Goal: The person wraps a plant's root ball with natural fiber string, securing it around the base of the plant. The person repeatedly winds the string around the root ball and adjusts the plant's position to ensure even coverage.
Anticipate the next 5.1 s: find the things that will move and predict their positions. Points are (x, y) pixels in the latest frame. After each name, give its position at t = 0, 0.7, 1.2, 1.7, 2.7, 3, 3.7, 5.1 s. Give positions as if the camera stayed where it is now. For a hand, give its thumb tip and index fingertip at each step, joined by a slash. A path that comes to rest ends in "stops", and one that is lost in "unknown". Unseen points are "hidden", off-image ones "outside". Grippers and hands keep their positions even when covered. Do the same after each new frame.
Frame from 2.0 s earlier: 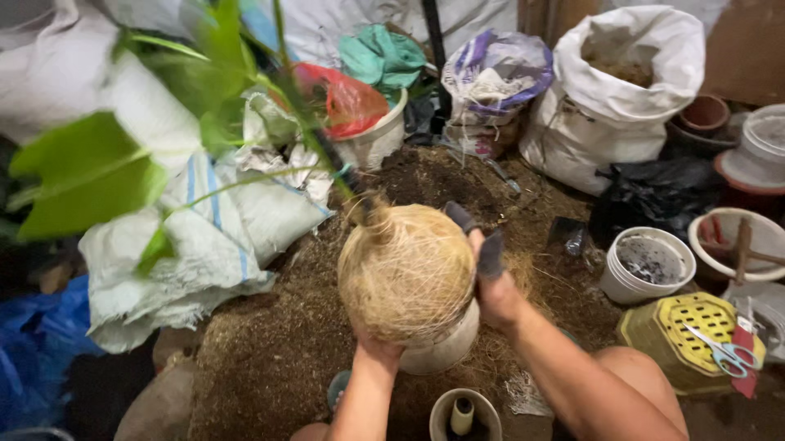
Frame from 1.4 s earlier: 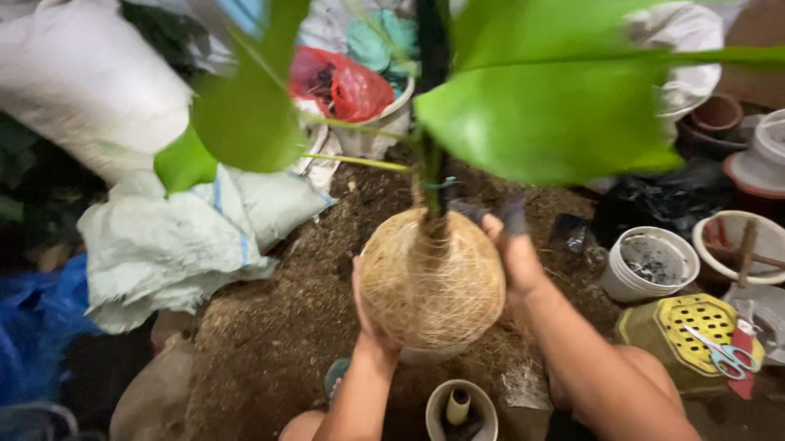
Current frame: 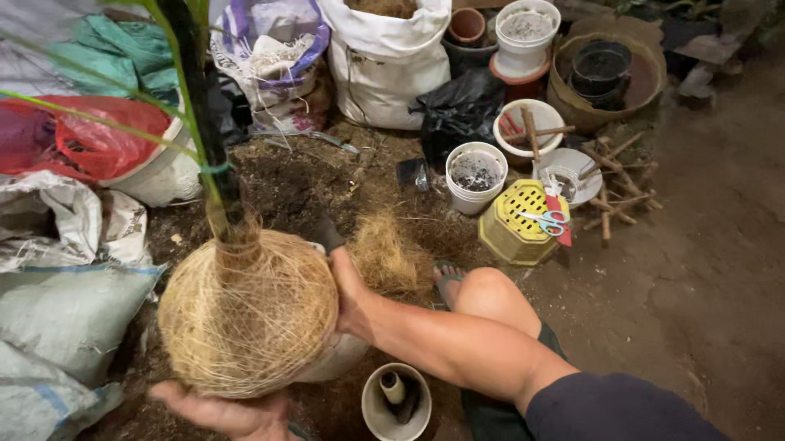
leafy plant with fiber-wrapped root ball and black support pole: (249, 309) (254, 332) (298, 330) (284, 306) (296, 341) (280, 332) (284, 295) (269, 297)
left hand: (177, 362)/(220, 306) (197, 352)/(250, 293) (200, 351)/(254, 292) (179, 353)/(243, 299) (202, 344)/(243, 303) (192, 352)/(242, 298) (190, 375)/(235, 303) (200, 361)/(229, 302)
right hand: (334, 223)/(285, 258) (308, 257)/(276, 239) (318, 206)/(271, 246) (336, 213)/(287, 242) (274, 260)/(248, 276) (317, 226)/(280, 239) (336, 208)/(290, 246) (309, 264)/(296, 230)

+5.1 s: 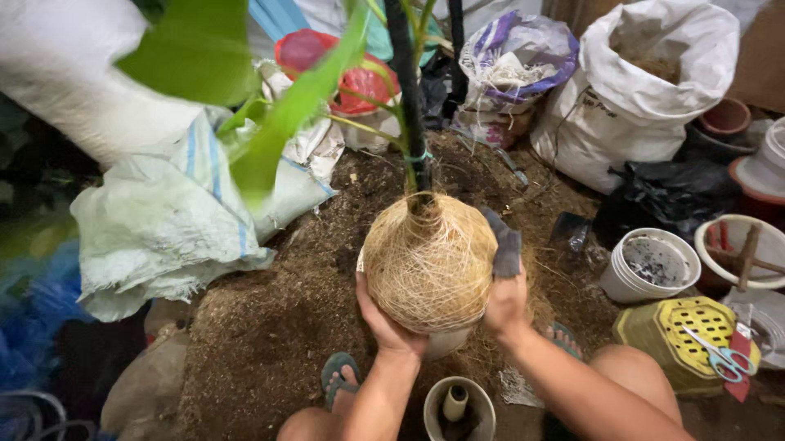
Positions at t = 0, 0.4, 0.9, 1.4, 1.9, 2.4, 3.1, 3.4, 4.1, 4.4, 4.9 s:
leafy plant with fiber-wrapped root ball and black support pole: (429, 260) (442, 275) (430, 286) (422, 279) (404, 273) (422, 275) (427, 263) (433, 250) (402, 245) (423, 245) (404, 271)
left hand: (356, 275)/(391, 245) (350, 257)/(403, 252) (351, 266)/(403, 249) (343, 275)/(392, 246) (337, 280)/(381, 251) (356, 252)/(398, 236) (346, 266)/(390, 244) (344, 269)/(386, 242) (335, 272)/(363, 241) (329, 254)/(376, 239) (339, 259)/(384, 233)
right hand: (483, 252)/(481, 220) (517, 207)/(476, 240) (504, 209)/(455, 221) (496, 231)/(465, 228) (494, 229)/(436, 237) (496, 222)/(441, 238) (500, 225)/(469, 207) (478, 235)/(466, 206) (487, 239)/(466, 217) (501, 220)/(458, 224) (458, 239)/(455, 200)

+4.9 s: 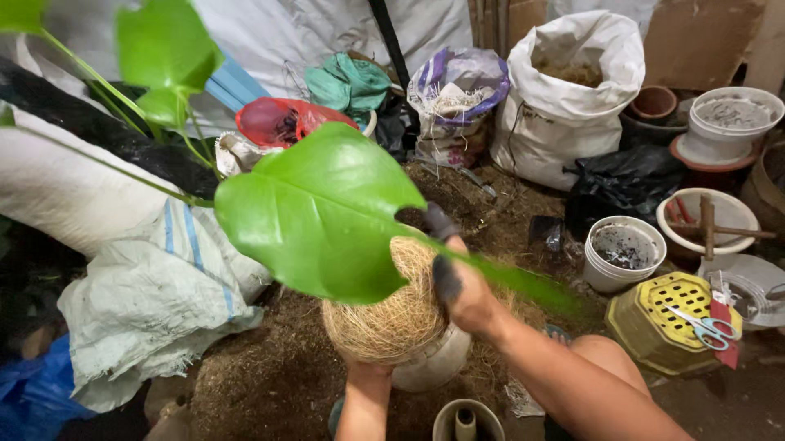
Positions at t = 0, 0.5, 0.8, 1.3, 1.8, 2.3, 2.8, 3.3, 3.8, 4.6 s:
leafy plant with fiber-wrapped root ball and black support pole: (385, 301) (377, 287) (371, 281) (391, 280) (399, 304) (385, 302) (379, 289) (394, 288) (386, 295) (403, 311)
left hand: (322, 300)/(363, 267) (310, 311)/(343, 271) (308, 315)/(336, 272) (321, 320)/(353, 277) (321, 297)/(367, 267) (332, 299)/(376, 273) (311, 320)/(348, 272) (301, 307)/(352, 269) (310, 302)/(348, 266) (335, 295)/(370, 274)
right hand: (428, 263)/(421, 225) (409, 296)/(407, 243) (451, 252)/(450, 222) (447, 259)/(429, 236) (457, 246)/(432, 252) (440, 280)/(431, 234) (440, 286)/(440, 233) (474, 238)/(417, 244) (456, 261)/(427, 229) (417, 270)/(398, 239)

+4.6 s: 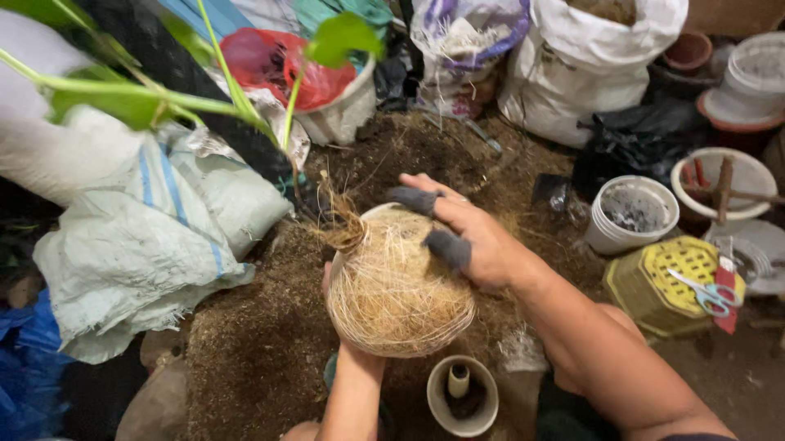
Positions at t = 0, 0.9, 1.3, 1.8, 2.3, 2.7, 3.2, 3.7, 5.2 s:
leafy plant with fiber-wrapped root ball and black support pole: (400, 281) (382, 256) (407, 239) (390, 259) (378, 258) (376, 248) (386, 265) (382, 256) (412, 249)
left hand: (328, 263)/(365, 240) (308, 288)/(337, 244) (302, 262)/(354, 239) (341, 266)/(366, 234) (307, 277)/(344, 238) (304, 281)/(342, 235) (310, 270)/(353, 236) (308, 281)/(347, 240) (340, 248)/(335, 221)
right hand: (417, 240)/(396, 204) (451, 246)/(434, 199) (489, 190)/(430, 199) (472, 210)/(443, 178) (424, 278)/(427, 187) (427, 250)/(434, 189) (457, 232)/(418, 195) (440, 240)/(435, 172) (448, 206)/(418, 203)

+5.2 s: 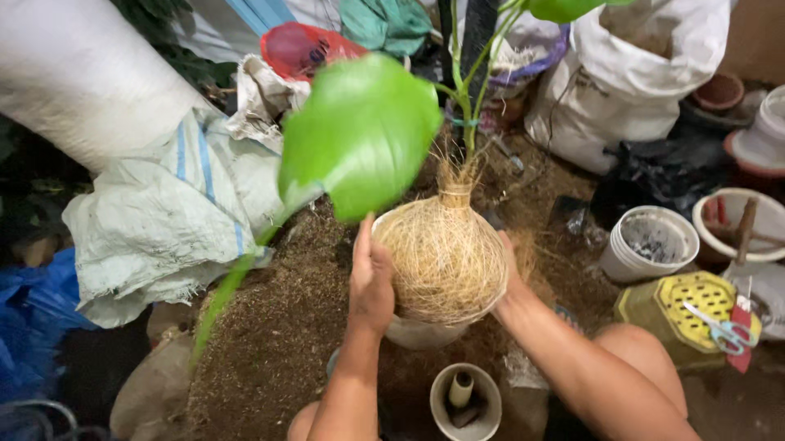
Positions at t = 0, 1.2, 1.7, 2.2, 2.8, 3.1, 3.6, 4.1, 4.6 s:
leafy plant with fiber-wrapped root ball and black support pole: (442, 258) (407, 263) (395, 265) (387, 267) (396, 256) (396, 256) (403, 255) (400, 263) (443, 270)
left hand: (376, 247)/(367, 219) (362, 261)/(405, 235) (341, 255)/(388, 228) (330, 264)/(377, 233) (325, 267)/(366, 232) (323, 270)/(358, 234) (333, 272)/(373, 236) (334, 259)/(379, 234) (370, 244)/(374, 207)
right hand: (482, 220)/(451, 213) (478, 226)/(452, 216) (425, 284)/(474, 200) (484, 251)/(484, 224) (426, 293)/(461, 200) (407, 291)/(466, 201) (483, 255)/(477, 210) (494, 213)/(430, 213) (473, 228)/(442, 228)

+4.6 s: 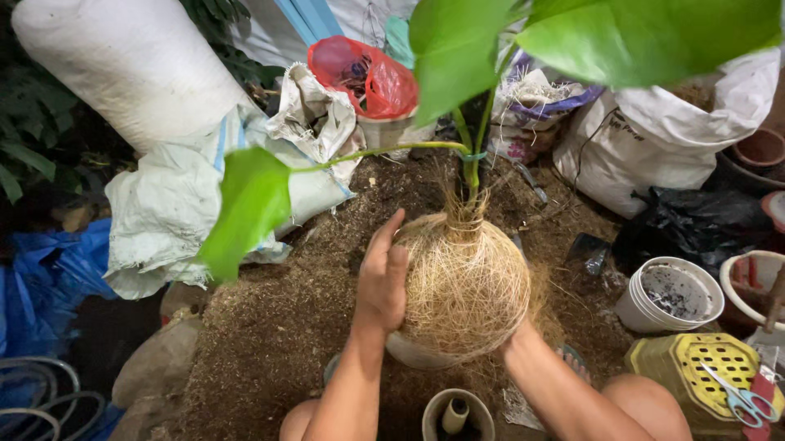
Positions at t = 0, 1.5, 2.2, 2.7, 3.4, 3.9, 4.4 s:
leafy plant with fiber-wrapped root ball and black support pole: (460, 282) (430, 277) (457, 271) (432, 281) (468, 274) (438, 287) (423, 310)
left hand: (392, 249)/(398, 214) (371, 265)/(419, 249) (354, 259)/(403, 233) (347, 261)/(398, 240) (412, 281)/(402, 217) (346, 270)/(403, 255) (389, 272)/(410, 260)
right hand: (494, 243)/(462, 241) (512, 258)/(466, 211) (541, 218)/(478, 218) (532, 230)/(473, 230) (541, 230)/(487, 224) (529, 237)/(477, 241) (489, 317)/(443, 235)

